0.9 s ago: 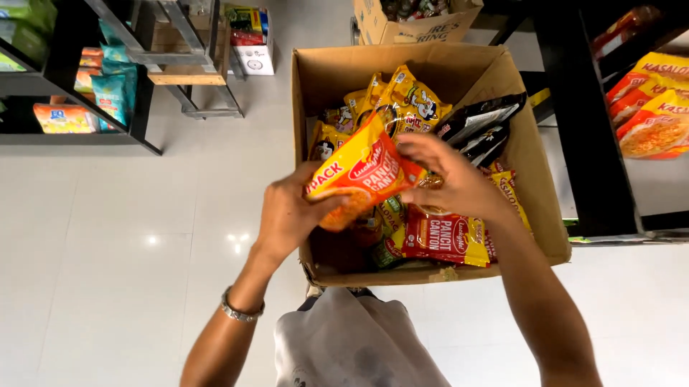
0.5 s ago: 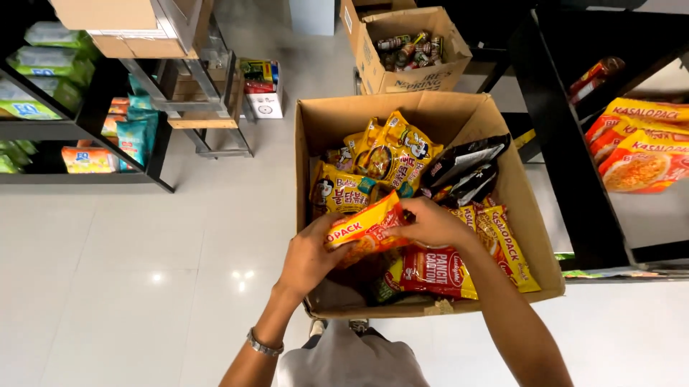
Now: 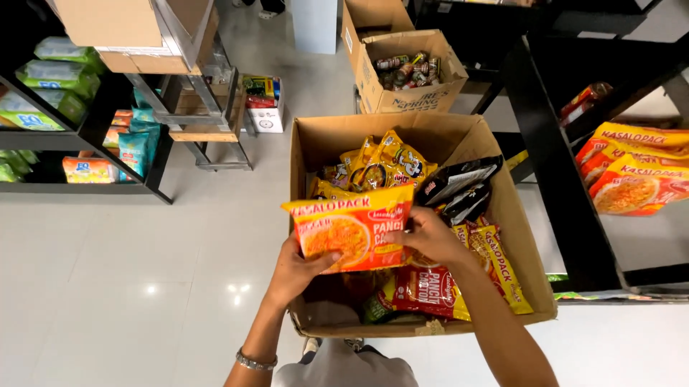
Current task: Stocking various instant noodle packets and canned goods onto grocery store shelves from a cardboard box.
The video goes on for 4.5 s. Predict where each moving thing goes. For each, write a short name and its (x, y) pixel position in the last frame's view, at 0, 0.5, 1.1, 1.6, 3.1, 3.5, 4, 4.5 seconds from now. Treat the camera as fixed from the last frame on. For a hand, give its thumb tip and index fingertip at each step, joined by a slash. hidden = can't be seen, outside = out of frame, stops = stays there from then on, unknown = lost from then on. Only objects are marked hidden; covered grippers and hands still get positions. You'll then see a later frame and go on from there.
orange and yellow Kasalo Pack noodle packets: (351, 231) (344, 231) (344, 230) (345, 233) (309, 234) (359, 295) outside outside
dark red Pancit Canton noodle packet: (428, 290) (428, 290) (428, 290) (428, 290) (373, 284) stops
left hand: (339, 254)/(331, 231) (333, 250)/(334, 234) (333, 248)/(333, 233) (333, 250)/(333, 235) (294, 257)/(289, 236) (345, 313)/(347, 291) outside/(441, 381) outside
right hand: (388, 238)/(382, 221) (395, 214)/(380, 212) (393, 218)/(381, 210) (392, 220)/(391, 211) (400, 279)/(407, 254) (387, 311)/(402, 274) outside outside

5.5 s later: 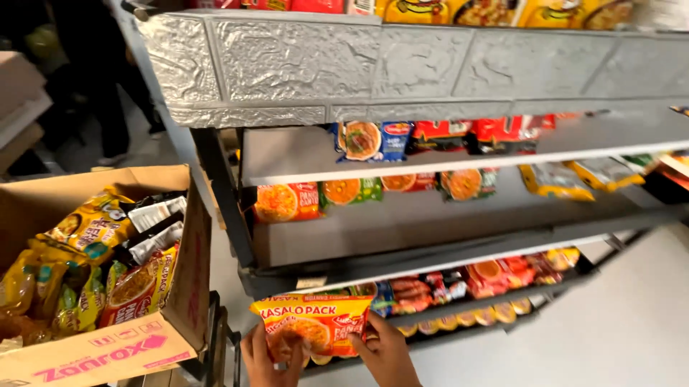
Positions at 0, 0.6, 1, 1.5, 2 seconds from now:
orange and yellow Kasalo Pack noodle packets: (314, 324) (343, 268) (308, 206) (292, 202) (289, 213)
left hand: (296, 343)/(261, 321) (326, 289)/(288, 273) (303, 219)/(266, 194) (294, 212)/(248, 198) (315, 326)/(307, 292)
right hand: (351, 340)/(358, 312) (371, 274)/(378, 253) (328, 211)/(332, 188) (307, 210)/(314, 190) (329, 249)/(331, 238)

